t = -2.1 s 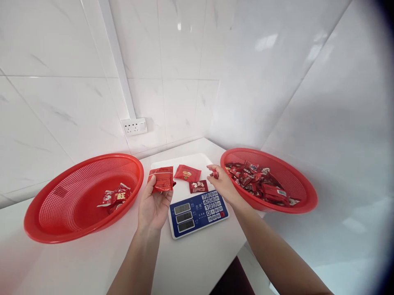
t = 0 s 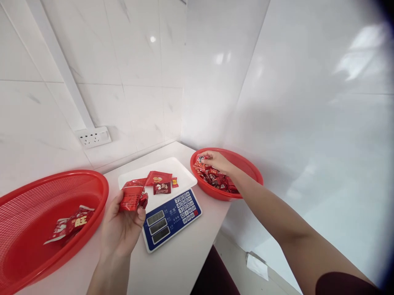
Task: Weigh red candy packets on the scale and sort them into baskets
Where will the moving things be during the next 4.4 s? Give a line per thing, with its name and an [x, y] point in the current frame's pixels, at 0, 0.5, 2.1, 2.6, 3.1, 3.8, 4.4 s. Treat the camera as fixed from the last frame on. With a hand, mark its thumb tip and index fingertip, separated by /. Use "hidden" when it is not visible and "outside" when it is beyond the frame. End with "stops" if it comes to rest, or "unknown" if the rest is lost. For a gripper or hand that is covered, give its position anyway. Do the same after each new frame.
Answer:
bunch of red packets: [134, 195] [133, 195] [129, 195] [128, 196] [130, 197] [193, 239] [186, 274]
red candy packet with white lettering: [199, 164] [191, 165] [169, 168] stops
small dark red candy packet: hidden hidden hidden [210, 163] [179, 176] stops
left hand: [125, 194]/[132, 185] [124, 194]/[132, 187] [122, 195]/[128, 184] [120, 195]/[128, 183] [121, 194]/[128, 187] [188, 229]/[191, 226] [184, 270]/[186, 263]
right hand: [203, 162]/[199, 157] [191, 164]/[186, 159] unknown

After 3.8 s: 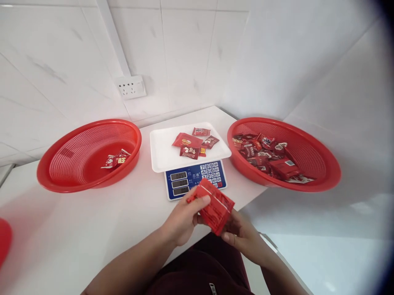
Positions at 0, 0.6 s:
bunch of red packets: [212, 206] [198, 229]
left hand: [210, 196]/[213, 194] [197, 225]/[201, 220]
right hand: [223, 234]/[212, 204] [204, 238]/[192, 214]

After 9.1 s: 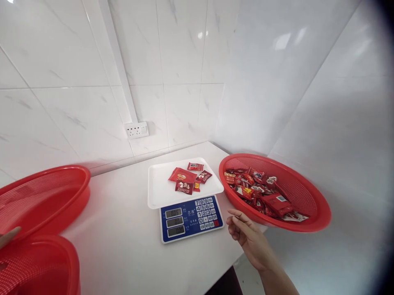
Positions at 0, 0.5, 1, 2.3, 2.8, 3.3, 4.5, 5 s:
large red packet with gold logo: [182, 175] [182, 175] [182, 175] [189, 177] hidden hidden [126, 202] [126, 202]
small dark red candy packet: [204, 176] [204, 176] [204, 176] [204, 176] [204, 176] [204, 176] [208, 176] [193, 172]
right hand: [233, 217]/[229, 212] [214, 221]/[211, 217] [211, 234]/[211, 241] [214, 233]/[210, 234] stops

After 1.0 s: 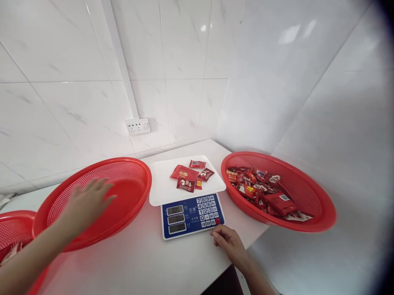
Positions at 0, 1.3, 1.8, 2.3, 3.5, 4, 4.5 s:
large red packet with gold logo: [184, 173] [191, 175] hidden hidden [127, 199] [127, 199] hidden
red candy packet with white lettering: [198, 164] [198, 164] [198, 164] [198, 164] [198, 164] [200, 164] [189, 160]
small dark red candy packet: [206, 174] [206, 174] [206, 174] [206, 174] [210, 173] [195, 169] [180, 169]
left hand: [127, 192]/[130, 185] [186, 179]/[192, 172] [135, 187]/[138, 175] [128, 214]/[132, 192] [215, 179]/[213, 175] [202, 164]/[197, 163] [190, 161]/[183, 165]
right hand: [212, 231]/[213, 238] [215, 231]/[212, 232] stops

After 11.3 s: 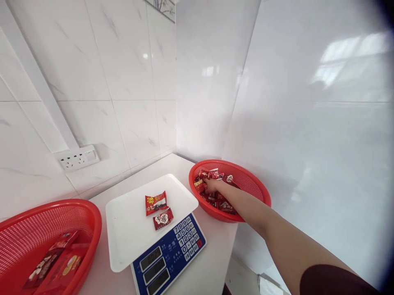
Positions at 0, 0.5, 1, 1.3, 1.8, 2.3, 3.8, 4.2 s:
bunch of red and white patterned candies: hidden [211, 177] [202, 184] [180, 202] [179, 202] [178, 200] [176, 204] [176, 204]

